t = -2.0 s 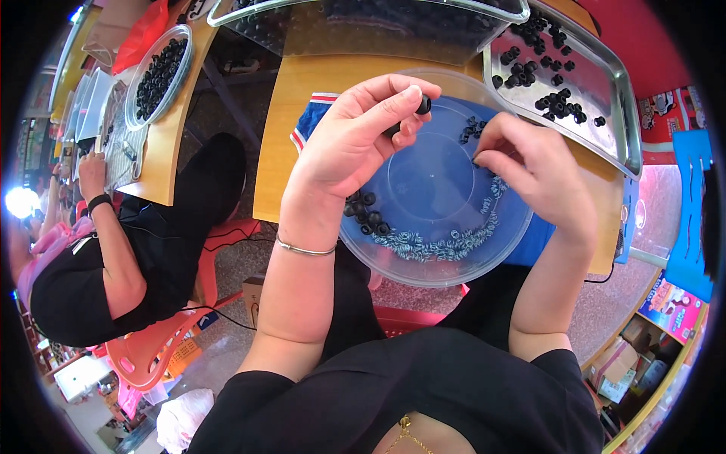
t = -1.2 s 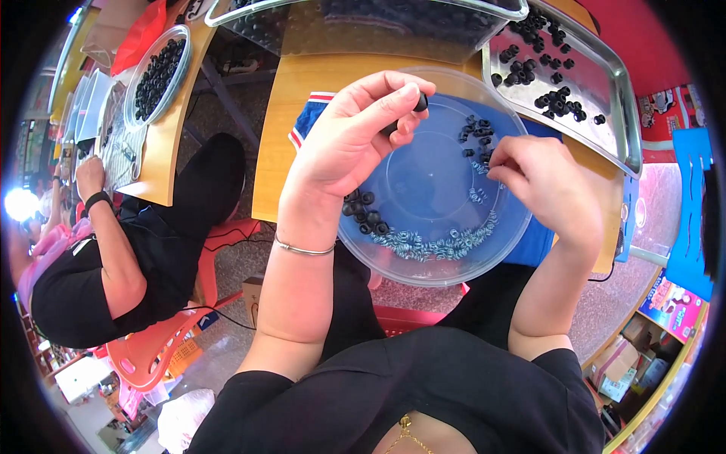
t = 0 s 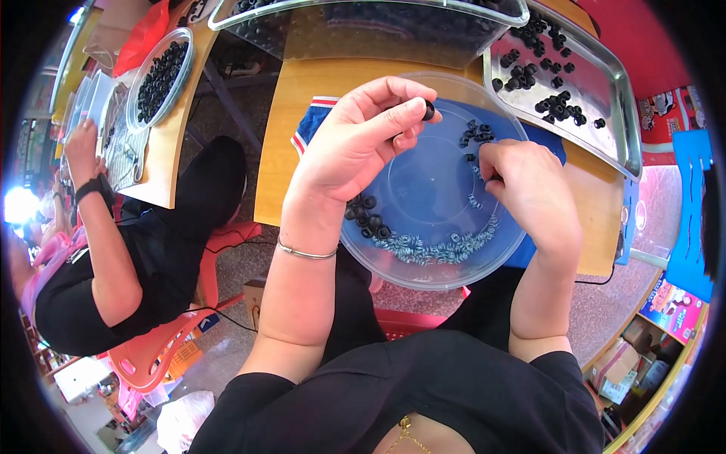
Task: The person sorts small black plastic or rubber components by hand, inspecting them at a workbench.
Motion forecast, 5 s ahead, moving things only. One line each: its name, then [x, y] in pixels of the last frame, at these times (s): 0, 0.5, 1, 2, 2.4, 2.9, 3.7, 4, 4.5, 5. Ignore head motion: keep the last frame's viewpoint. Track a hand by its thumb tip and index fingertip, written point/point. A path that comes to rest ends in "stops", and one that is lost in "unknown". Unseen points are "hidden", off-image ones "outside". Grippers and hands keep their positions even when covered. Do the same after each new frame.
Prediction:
black round cap: [428, 110] [436, 113] [445, 129] [440, 115] [444, 122] [444, 126] [464, 156] [449, 145] [451, 155] hidden
black round cap: [394, 121] [396, 113] [406, 121] [402, 112] [405, 117] [403, 118] [415, 142] [405, 130] [406, 135] hidden
left hand: [422, 102]/[432, 93] [422, 109]/[437, 93] [438, 122]/[451, 103] [423, 114]/[434, 96] [433, 116]/[443, 99] [433, 119]/[445, 101] [456, 155]/[461, 109] [442, 140]/[447, 97] [446, 152]/[451, 107] outside
right hand: [502, 178]/[502, 172] [486, 142]/[478, 127] [462, 138]/[459, 114] [467, 133]/[478, 115] [454, 139]/[472, 120] [450, 140]/[470, 126] [445, 177]/[455, 137] [442, 167]/[441, 123] [445, 175]/[449, 143] [505, 124]/[506, 86]

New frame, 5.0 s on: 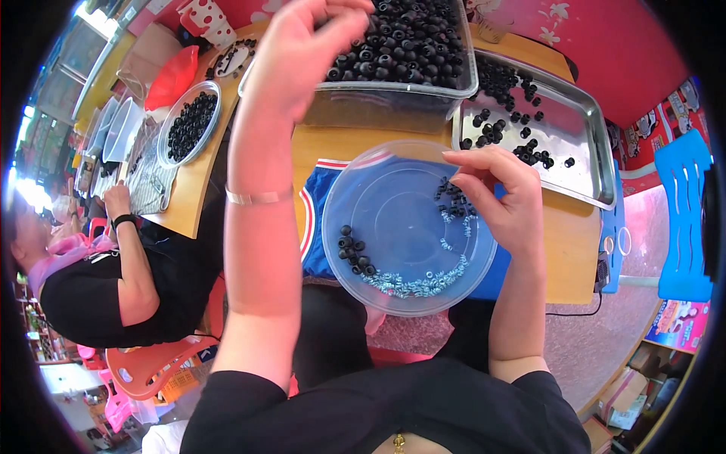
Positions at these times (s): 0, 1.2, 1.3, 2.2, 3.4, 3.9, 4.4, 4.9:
black round cap: hidden hidden [389, 204] [400, 201] hidden hidden [397, 184] [403, 182]
small metal spring: hidden hidden hidden [432, 189] [426, 182] [426, 179] [431, 175] [419, 181]
left hand: [358, 16]/[366, 7] [373, 229]/[377, 220] [392, 212]/[397, 203] [430, 202]/[426, 190] [412, 179]/[402, 212] [409, 176]/[400, 207] [392, 167]/[411, 162] [390, 174]/[409, 160]
right hand: [456, 179]/[453, 150] [458, 239]/[455, 226] [455, 242]/[452, 229] [443, 188]/[441, 184] [436, 183]/[439, 173] [437, 182]/[438, 171] [441, 177]/[442, 165] [430, 182]/[432, 172]

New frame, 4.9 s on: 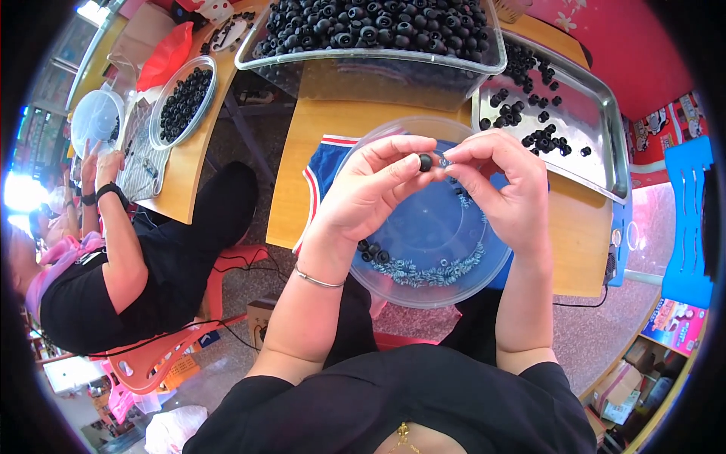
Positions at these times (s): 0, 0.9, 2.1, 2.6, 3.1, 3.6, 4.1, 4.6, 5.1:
black round cap: [424, 162] [432, 173] [426, 157] [431, 171] [433, 182] [433, 185] [394, 172] [391, 170] [387, 169]
left hand: [411, 153]/[431, 139] [426, 168]/[430, 151] [411, 153]/[430, 134] [419, 166]/[425, 153] [422, 168]/[432, 145] [428, 180]/[434, 137] [402, 141]/[420, 143] [433, 185]/[431, 159] [437, 174]/[435, 164]
right hand: [455, 164]/[458, 154] [449, 174]/[451, 166] [453, 170]/[457, 155] [438, 183]/[455, 168] [427, 206]/[435, 177] [426, 207]/[431, 173] [469, 169]/[462, 162] [455, 175]/[452, 167] [455, 166]/[454, 154]

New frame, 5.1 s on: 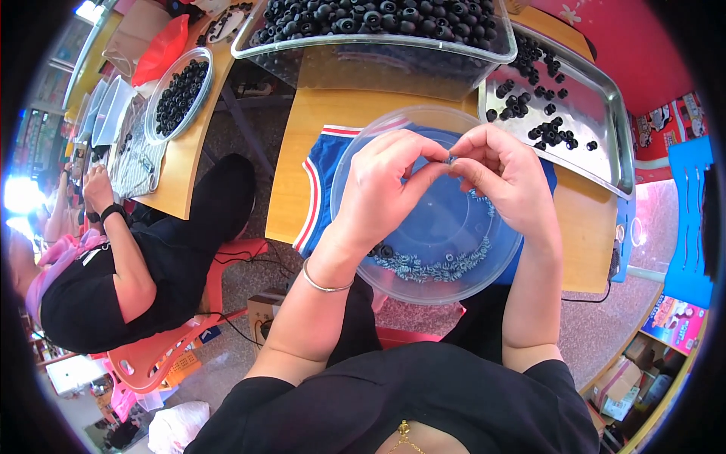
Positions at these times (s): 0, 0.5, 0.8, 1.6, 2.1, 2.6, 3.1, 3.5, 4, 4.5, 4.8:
small metal spring: [449, 159] [440, 145] [438, 147] [434, 151] [442, 153] [435, 149] hidden hidden hidden hidden hidden
left hand: [443, 166]/[441, 156] [434, 148]/[428, 147] [429, 144]/[427, 147] [428, 139]/[424, 156] [443, 147]/[430, 161] [420, 125]/[419, 174] [423, 161]/[403, 171] [428, 172]/[411, 162] [437, 169]/[428, 160] [408, 151]/[419, 135] [409, 140]/[424, 141]
right hand: [462, 158]/[461, 145] [465, 158]/[461, 139] [459, 157]/[454, 135] [449, 155]/[450, 143] [450, 164]/[456, 148] [454, 159]/[460, 148] [461, 163]/[460, 154] [460, 158]/[460, 148] [462, 161]/[458, 148] [483, 158]/[487, 147] [474, 167]/[478, 160]

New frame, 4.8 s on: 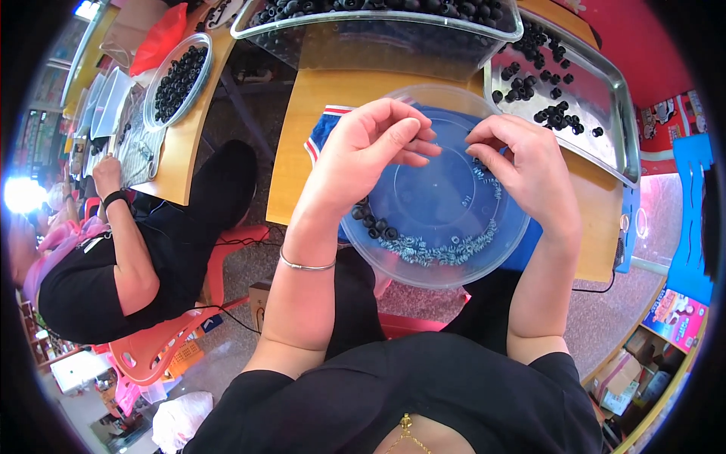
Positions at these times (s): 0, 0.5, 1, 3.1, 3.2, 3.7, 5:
black round cap: hidden hidden hidden [427, 107] [429, 105] [430, 108] [446, 140]
left hand: [414, 118]/[429, 120] outside [384, 141]/[384, 119] [409, 97]/[427, 85] [412, 95]/[431, 84] [413, 102]/[436, 85] [434, 120]/[448, 108]
right hand: [480, 148]/[485, 140] [495, 147]/[502, 139] [500, 145]/[501, 132] [480, 129]/[478, 118] [478, 134]/[474, 122] [479, 129]/[473, 114] [453, 156]/[451, 118]

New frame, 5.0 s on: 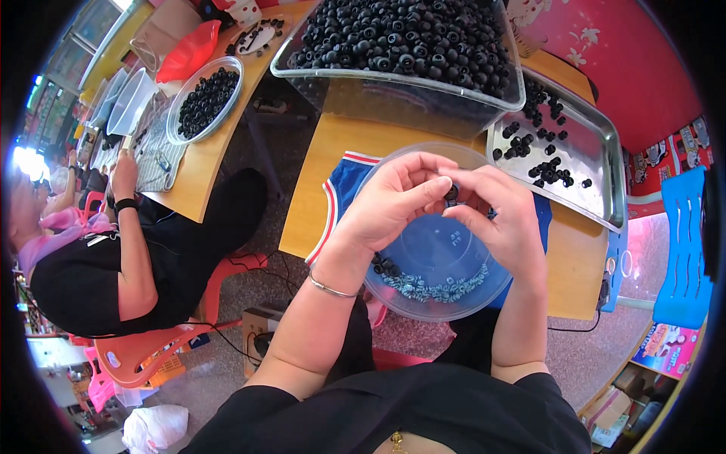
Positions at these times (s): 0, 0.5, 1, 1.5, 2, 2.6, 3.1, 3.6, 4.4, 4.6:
black round cap: hidden hidden hidden hidden hidden [427, 160] [430, 160] [444, 178] [431, 160] [433, 162]
small metal spring: hidden hidden hidden hidden hidden hidden hidden [459, 185] [432, 160] [435, 162]
left hand: [443, 175]/[455, 165] [442, 169]/[450, 154] [422, 185]/[417, 178] [380, 219]/[384, 204] [390, 217]/[386, 208] [418, 153]/[434, 144] [421, 161]/[433, 141] [438, 178]/[450, 160] [418, 153]/[434, 142] [420, 155]/[439, 147]
right hand: [456, 208]/[457, 175] [457, 203]/[455, 178] [479, 212]/[478, 204] [479, 209]/[481, 201] [474, 197]/[473, 187] [463, 209]/[455, 201] [458, 219]/[458, 206] [466, 196]/[476, 183] [477, 194]/[461, 184] [474, 193]/[458, 191]

